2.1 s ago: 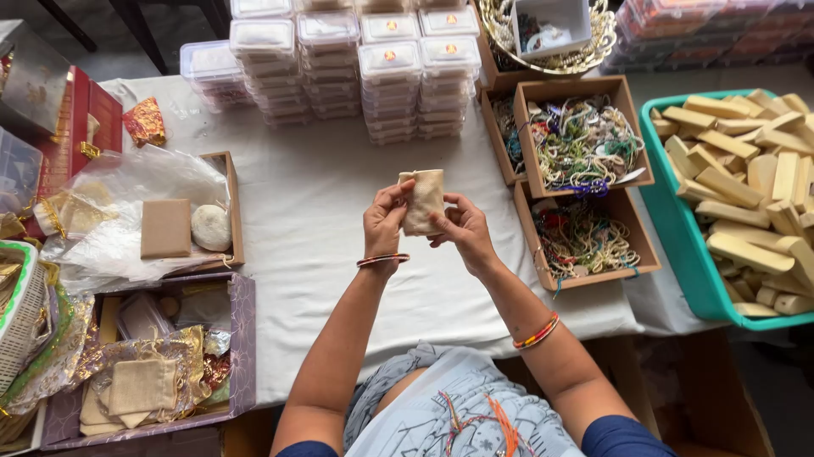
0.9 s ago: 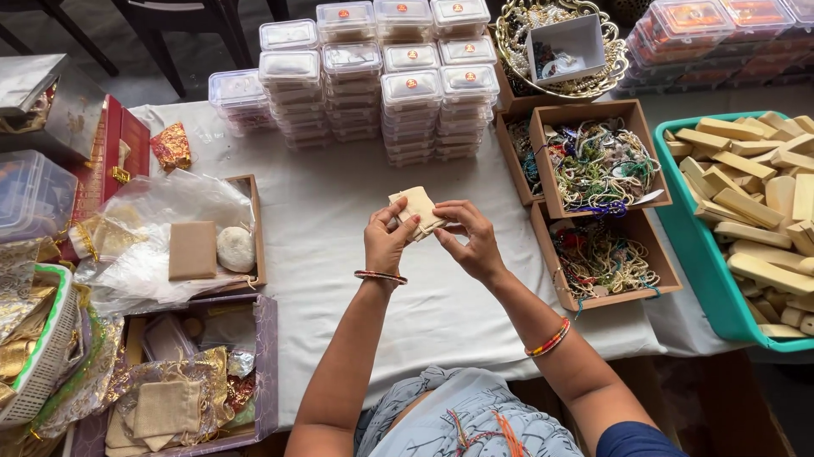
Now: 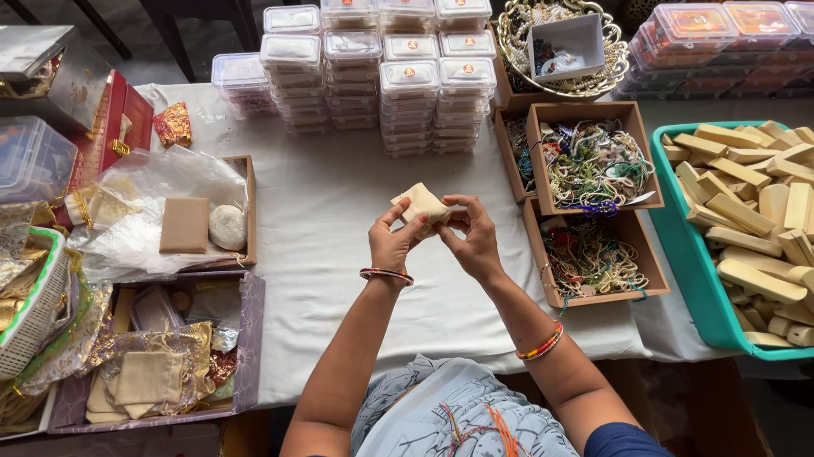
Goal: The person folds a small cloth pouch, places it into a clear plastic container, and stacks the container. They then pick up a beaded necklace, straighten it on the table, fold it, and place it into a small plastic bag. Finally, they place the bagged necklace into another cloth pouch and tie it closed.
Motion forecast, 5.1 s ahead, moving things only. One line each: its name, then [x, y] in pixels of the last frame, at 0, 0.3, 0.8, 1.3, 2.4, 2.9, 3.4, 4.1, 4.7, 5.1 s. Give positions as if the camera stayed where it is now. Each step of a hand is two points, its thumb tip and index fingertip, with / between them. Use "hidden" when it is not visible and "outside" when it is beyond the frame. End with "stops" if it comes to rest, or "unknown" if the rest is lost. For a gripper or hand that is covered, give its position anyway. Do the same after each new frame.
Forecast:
small beige cloth pouch: [421, 208] [427, 204] [434, 227] [405, 271] [441, 257] stops
left hand: [422, 216]/[411, 200] [428, 214]/[413, 192] [431, 221]/[421, 217] [402, 257]/[397, 247] [156, 297]/[143, 279] unknown
right hand: [438, 226]/[445, 203] [460, 217]/[462, 198] [447, 221]/[442, 211] [402, 287]/[402, 247] [455, 252]/[443, 252] stops

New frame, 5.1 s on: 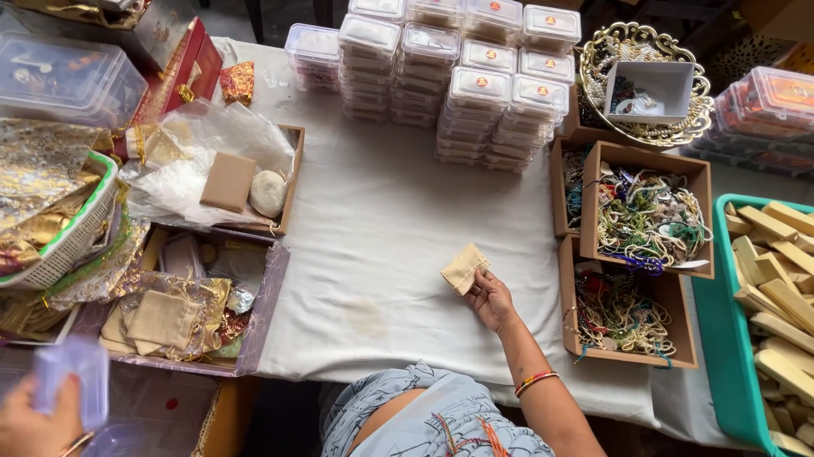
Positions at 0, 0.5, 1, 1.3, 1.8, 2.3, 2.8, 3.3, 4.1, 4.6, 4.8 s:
small beige cloth pouch: [464, 268] [480, 251] [490, 248] [488, 271] [459, 226] [425, 255] [426, 256] [426, 258] hidden hidden hidden
small clear plastic container: [71, 381] [429, 240] [446, 265] [442, 241] [431, 250] [430, 248] [432, 249] [427, 254] [425, 258] [421, 255] [417, 191]
left hand: [89, 383]/[58, 389] [425, 246]/[412, 226] [424, 285]/[445, 239] [435, 261]/[415, 238] [420, 272]/[411, 223] [419, 279]/[407, 223] [420, 278]/[407, 224] [422, 276]/[417, 242] [414, 279]/[416, 256] [409, 278]/[411, 227] [393, 247]/[377, 214]
right hand: [479, 271]/[468, 265] [493, 252]/[501, 243] [501, 253]/[491, 244] [496, 273]/[488, 269] [460, 234]/[465, 225] [437, 244]/[424, 239] [432, 273]/[424, 263] [436, 262]/[452, 233] [440, 283]/[439, 259] [436, 267]/[431, 241] [426, 197]/[425, 180]

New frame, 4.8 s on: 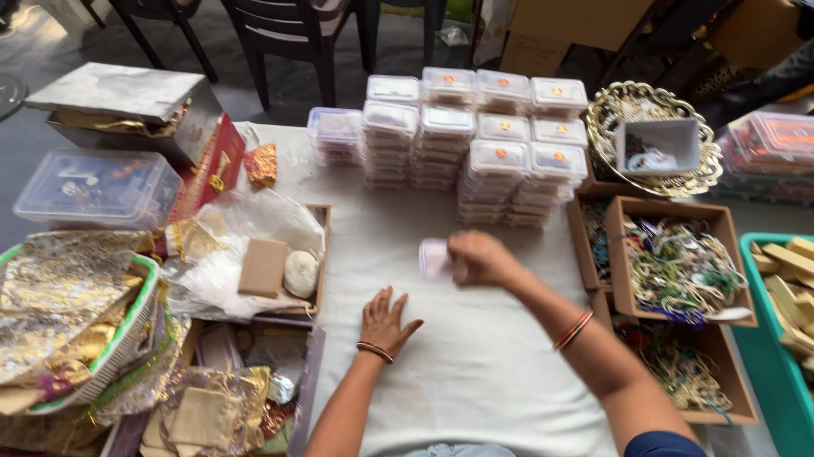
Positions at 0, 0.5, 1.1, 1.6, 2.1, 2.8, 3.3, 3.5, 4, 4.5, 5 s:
small clear plastic container: [440, 259] [394, 89] [382, 77] stops
green beaded necklace: hidden hidden hidden hidden hidden [809, 221] [463, 337] [457, 340] [444, 330] [453, 322] [459, 320]
left hand: [422, 320]/[403, 287] [417, 309]/[399, 299] [407, 289]/[386, 280] [415, 305]/[401, 289] [412, 318]/[403, 298] [433, 332]/[415, 298] [402, 335]/[383, 321] [424, 373]/[416, 350] [355, 331]/[359, 329] [398, 353]/[376, 310] [395, 349]/[379, 308]
right hand: [457, 272]/[455, 257] [396, 105]/[382, 58] [430, 210]/[429, 184] [734, 278]/[736, 273] [675, 255]/[682, 251] [790, 196]/[787, 199] [509, 307]/[515, 283] [495, 369]/[497, 351] [544, 324]/[538, 324] [407, 345]/[414, 308] [550, 316]/[546, 315]

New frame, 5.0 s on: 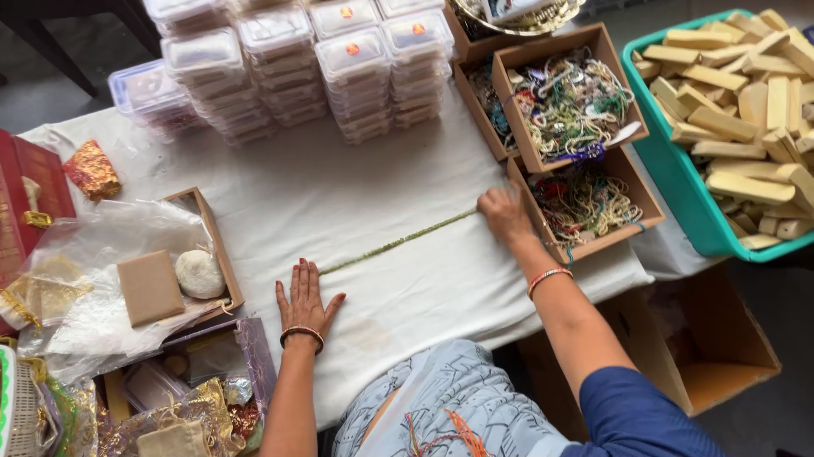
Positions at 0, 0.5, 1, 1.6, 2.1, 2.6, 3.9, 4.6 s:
left hand: [344, 296]/[312, 264] [342, 296]/[309, 265] [342, 296]/[309, 266] [334, 296]/[312, 272] [309, 280]/[309, 277] [347, 282]/[322, 256] [357, 284]/[332, 252] [341, 289]/[313, 259]
right hand: [479, 204]/[476, 204] [394, 269]/[386, 235] [472, 203]/[472, 203] [445, 239]/[441, 219] [482, 208]/[483, 206] [406, 259]/[401, 231] [443, 242]/[440, 216] [383, 277]/[379, 243]

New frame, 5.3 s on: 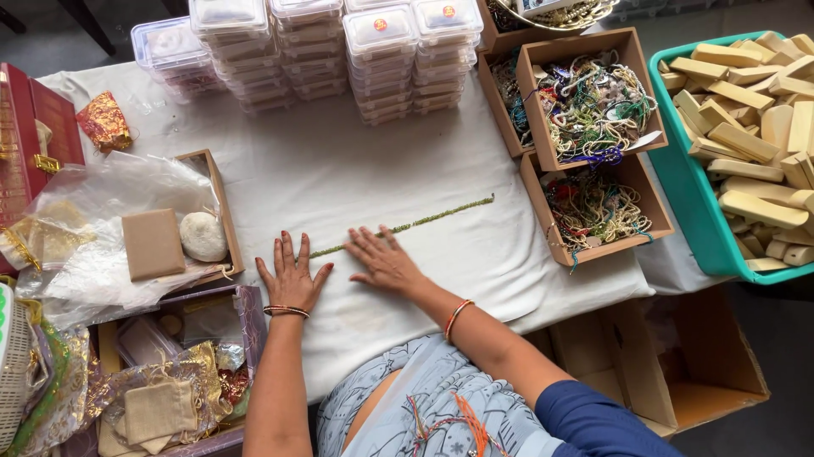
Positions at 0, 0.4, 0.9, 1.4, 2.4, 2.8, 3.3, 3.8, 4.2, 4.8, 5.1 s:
green beaded necklace: [397, 230] [391, 229] [388, 225] [386, 221] [396, 224] [390, 223] [397, 229] [390, 231] [398, 228] [400, 227] [373, 250]
left hand: [332, 263]/[304, 231] [322, 261]/[303, 238] [295, 255]/[294, 250] [314, 251]/[299, 232] [316, 252]/[312, 234] [343, 263]/[313, 232] [342, 265]/[320, 235] [341, 265]/[315, 236] [332, 260]/[323, 250] [356, 238]/[366, 249] [354, 228]/[357, 224]
right hand: [357, 272]/[353, 232] [474, 215]/[475, 203] [477, 213]/[481, 210] [437, 200]/[447, 179] [478, 200]/[468, 196] [400, 240]/[395, 213] [471, 202]/[475, 195] [400, 251]/[394, 218] [426, 230]/[438, 200] [376, 230]/[376, 227] [371, 260]/[380, 253]

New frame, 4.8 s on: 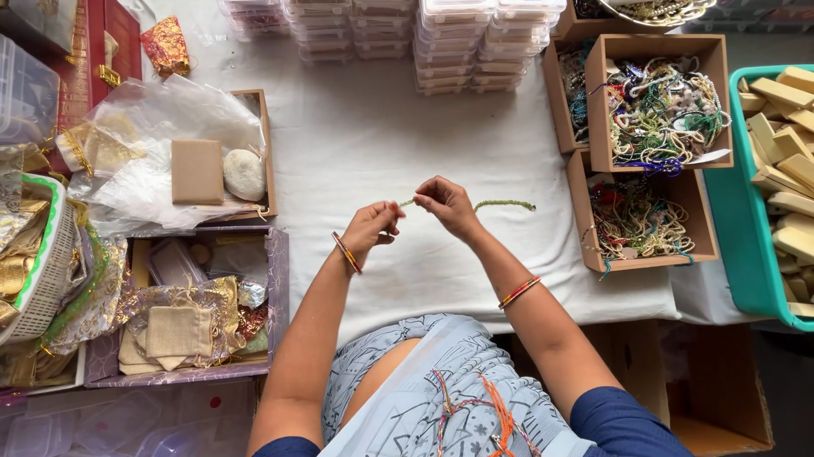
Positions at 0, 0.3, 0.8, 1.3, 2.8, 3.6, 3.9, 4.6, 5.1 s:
green beaded necklace: [439, 202] [408, 218] [400, 199] [407, 211] [419, 201] [410, 206] [428, 216] stops
small clear plastic bag: hidden hidden hidden hidden hidden hidden hidden [235, 94] [348, 179]
left hand: [393, 204]/[400, 217] [394, 194]/[397, 191] [391, 184]/[396, 178] [398, 194]/[406, 205] [423, 213]/[418, 199] [413, 206]/[393, 188] [245, 144]/[214, 127] [249, 119]/[241, 94] [374, 203]/[362, 178]
right hand: [414, 200]/[415, 197] [405, 229]/[415, 223] [408, 213]/[412, 209] [415, 207]/[418, 209] [435, 203]/[425, 197] [422, 205]/[411, 200] [429, 205]/[423, 203] [430, 213]/[425, 207] [432, 213]/[426, 207]

